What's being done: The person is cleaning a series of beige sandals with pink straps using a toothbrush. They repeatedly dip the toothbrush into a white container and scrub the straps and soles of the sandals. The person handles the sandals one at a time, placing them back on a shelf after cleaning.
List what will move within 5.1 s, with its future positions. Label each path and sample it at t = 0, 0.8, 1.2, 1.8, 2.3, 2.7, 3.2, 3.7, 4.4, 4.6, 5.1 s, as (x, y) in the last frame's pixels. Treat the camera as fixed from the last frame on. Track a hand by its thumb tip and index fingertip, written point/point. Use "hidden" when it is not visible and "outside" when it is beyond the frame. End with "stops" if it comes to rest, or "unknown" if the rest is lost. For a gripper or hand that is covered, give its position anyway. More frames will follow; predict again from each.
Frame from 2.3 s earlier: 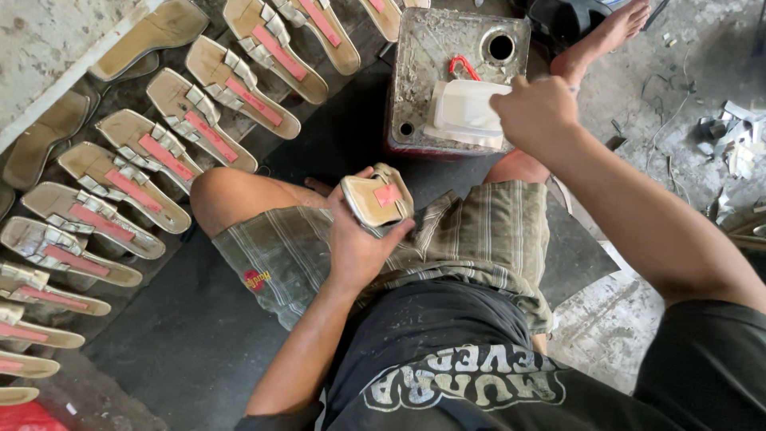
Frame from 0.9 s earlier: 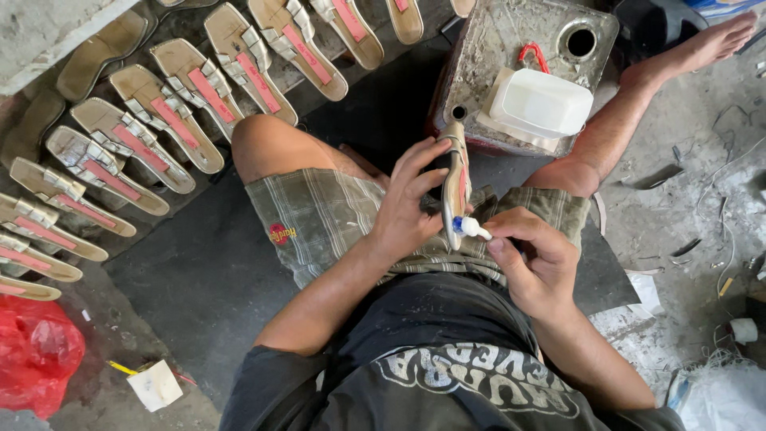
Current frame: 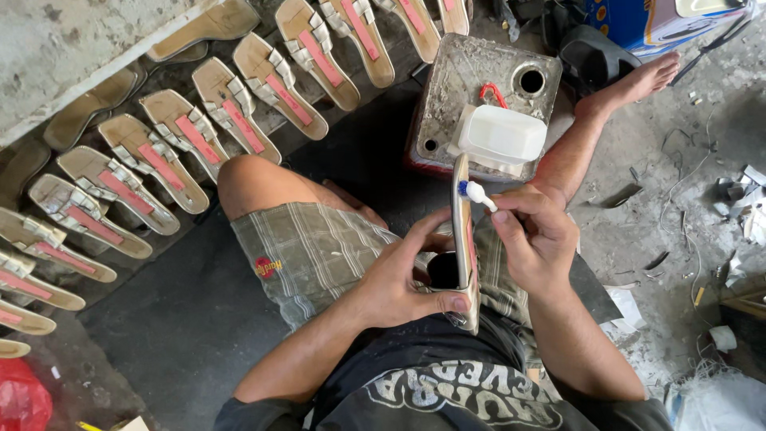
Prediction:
white and blue toothbrush: (493, 207) (498, 240) (496, 247) (485, 250) (486, 280) (488, 269) (488, 278) (474, 245) (500, 191) (530, 148) (514, 137)
beige sandal with pink strip: (466, 245) (435, 236) (422, 229) (439, 222) (434, 210) (434, 213) (437, 213) (439, 215) (453, 243) (450, 216) (465, 230)
left hand: (465, 307)/(449, 206) (456, 300)/(440, 194) (434, 266)/(444, 192) (426, 243)/(439, 195) (414, 230)/(427, 190) (416, 232)/(427, 191) (417, 235)/(428, 193) (397, 223)/(434, 198) (397, 225)/(437, 224) (398, 222)/(429, 202) (468, 265)/(432, 191)
right hand: (499, 210)/(500, 203) (501, 240)/(500, 235) (501, 244)/(504, 239) (494, 248)/(497, 244) (495, 271)/(498, 265) (496, 265)/(498, 257) (501, 274)/(499, 265) (491, 247)/(493, 240) (513, 210)/(512, 199) (518, 175)/(507, 180) (503, 189)/(474, 184)

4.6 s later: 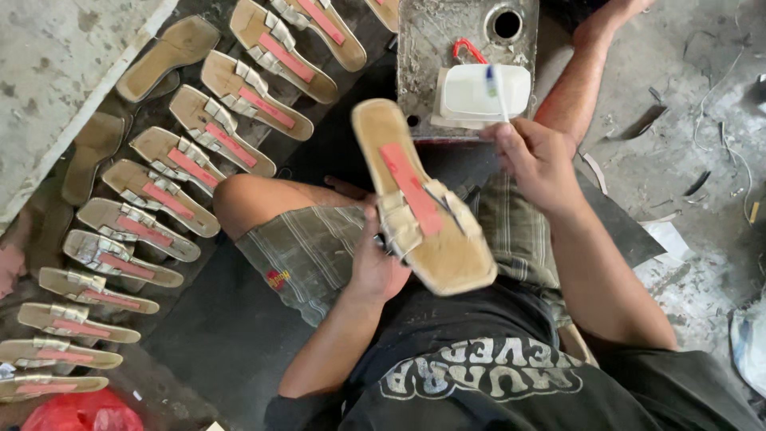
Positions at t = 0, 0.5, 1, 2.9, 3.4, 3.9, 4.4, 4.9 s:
white and blue toothbrush: (502, 105) (482, 98) (494, 76) (498, 168) (499, 175) (495, 144) (476, 140) (500, 87)
beige sandal with pink strip: (416, 201) (418, 219) (339, 189) outside outside outside hidden hidden
beige sandal with pink strip: hidden hidden hidden hidden hidden (431, 131) (400, 209) (393, 209)
left hand: (374, 215)/(405, 185) (446, 247)/(395, 178) (429, 246)/(381, 187) outside unknown
right hand: (494, 137)/(485, 144) (481, 155)/(452, 156) (467, 114)/(456, 93) (484, 197)/(475, 177) (483, 202)/(483, 212) (478, 209)/(450, 175) (491, 164)/(500, 152) (517, 91)/(516, 84)

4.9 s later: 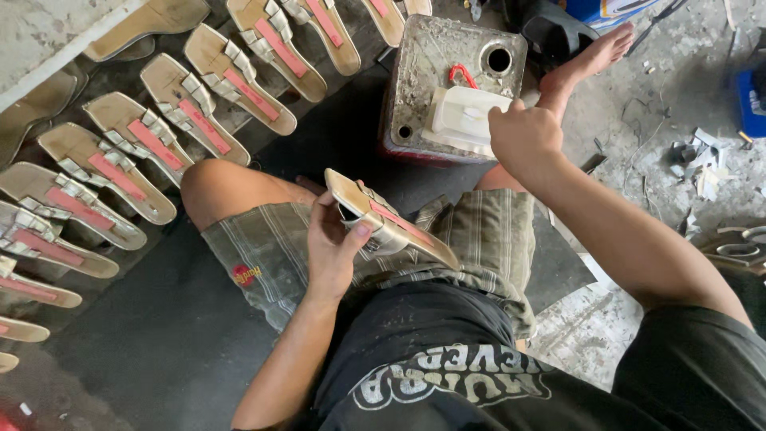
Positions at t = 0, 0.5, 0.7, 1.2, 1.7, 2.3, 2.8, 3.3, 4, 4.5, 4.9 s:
white and blue toothbrush: (488, 121) (536, 144) (531, 162) (444, 223) (457, 219) (454, 243) (464, 249) (470, 250) (477, 253) (496, 252) (456, 265)
beige sandal with pink strip: (388, 220) (379, 191) (380, 187) (406, 183) (403, 184) (410, 191) (432, 221) (440, 235) (455, 267) (437, 260) (416, 253)
left hand: (367, 225)/(345, 186) (398, 221)/(342, 171) (406, 223)/(350, 171) (420, 242)/(400, 221) (420, 242)/(402, 222) (426, 247)/(403, 215) (436, 274)/(408, 201) (444, 293)/(414, 196) (438, 304)/(419, 200) (415, 284)/(412, 190) (370, 218)/(394, 176)
right hand: (503, 127)/(502, 121) (554, 161)/(550, 150) (542, 176)/(544, 165) (456, 235)/(451, 224) (466, 227)/(468, 215) (457, 247)/(460, 238) (471, 249)/(473, 238) (476, 249)/(480, 239) (483, 246)/(485, 235) (499, 246)/(502, 233) (469, 258)/(468, 247)

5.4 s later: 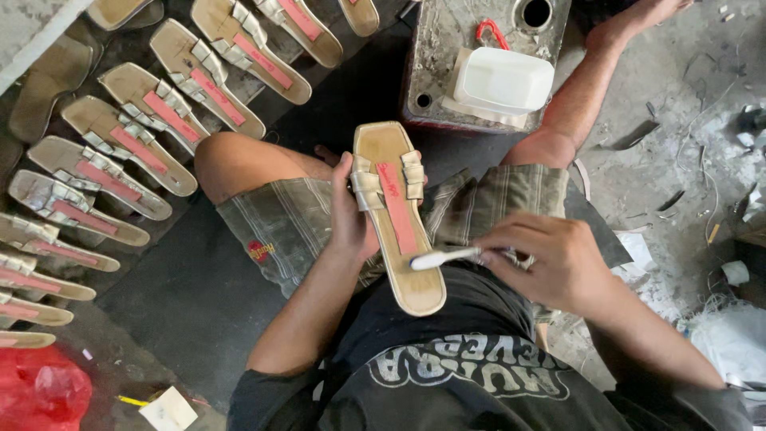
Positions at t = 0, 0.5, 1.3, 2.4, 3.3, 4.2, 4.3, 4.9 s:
white and blue toothbrush: (467, 253) (505, 64) (479, 206) (494, 226) (494, 237) (536, 292) (560, 255) (516, 72)
beige sandal with pink strip: (397, 215) (426, 224) (446, 237) (458, 247) (443, 230) (447, 201) (462, 185) (415, 153)
left hand: (343, 154)/(405, 145) (383, 186)/(424, 184) (414, 218)/(412, 156) (424, 222)/(415, 161) (413, 212)/(388, 153) (394, 176)/(378, 140) (434, 200)/(385, 137) (434, 212)/(384, 142)
right hand: (491, 244)/(488, 232) (533, 78)/(526, 69) (491, 212)/(489, 197) (503, 227)/(506, 216) (508, 240)/(506, 227) (492, 260)/(512, 244) (505, 225)/(529, 219) (542, 83)/(534, 71)

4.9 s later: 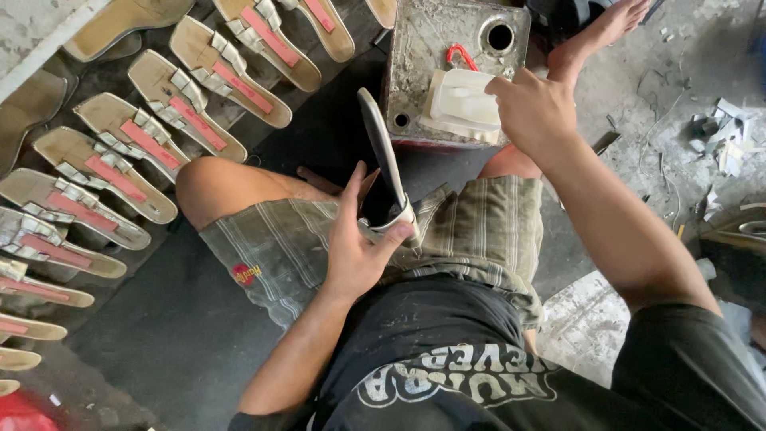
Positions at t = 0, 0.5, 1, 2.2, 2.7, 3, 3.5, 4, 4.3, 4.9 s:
white and blue toothbrush: (481, 92) (521, 148) (437, 244) (448, 271) (448, 260) (485, 105) (506, 104) (488, 180) (484, 178) (489, 183)
beige sandal with pink strip: (390, 174) (368, 201) (397, 227) (397, 216) (409, 219) (389, 198) (385, 207) (427, 233) (430, 241) (432, 245)
left hand: (413, 229)/(360, 164) (401, 214)/(357, 174) (411, 225)/(374, 220) (403, 217)/(375, 192) (418, 240)/(392, 190) (380, 221)/(366, 168) (353, 201)/(377, 172) (409, 246)/(419, 198) (417, 258)/(426, 200) (417, 258)/(427, 202)
right hand: (506, 101)/(498, 91) (551, 152)/(543, 141) (450, 247)/(443, 235) (457, 267)/(455, 260) (461, 254)/(461, 247) (501, 116)/(494, 106) (536, 116)/(525, 109) (504, 194)/(500, 182) (493, 186)/(495, 176) (503, 186)/(509, 180)

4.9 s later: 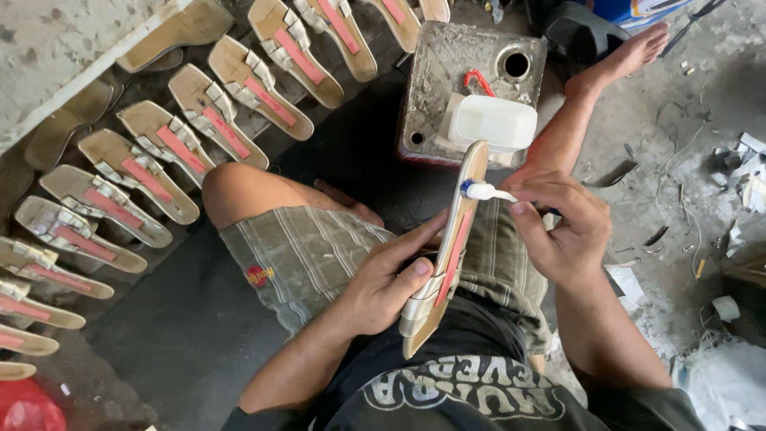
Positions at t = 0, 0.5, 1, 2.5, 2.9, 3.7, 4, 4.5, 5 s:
white and blue toothbrush: (505, 195) (484, 236) (475, 255) (463, 285) (475, 272) (528, 171) (570, 121) (521, 82) (610, 144)
beige sandal with pink strip: (446, 251) (441, 234) (433, 227) (430, 226) (427, 217) (436, 190) (448, 158) (403, 150) (15, 148)
left hand: (432, 262)/(444, 210) (420, 254)/(430, 199) (414, 248)/(419, 192) (408, 233)/(420, 192) (404, 209)/(426, 186) (477, 252)/(407, 132) (475, 261)/(448, 178) (397, 218)/(303, 123) (87, 140)/outside
right hand: (519, 199)/(524, 193) (496, 234)/(500, 228) (485, 253)/(488, 247) (485, 273)/(481, 267) (500, 254)/(494, 246) (522, 186)/(497, 163) (535, 152)/(528, 129) (493, 115)/(483, 89) (571, 135)/(582, 134)

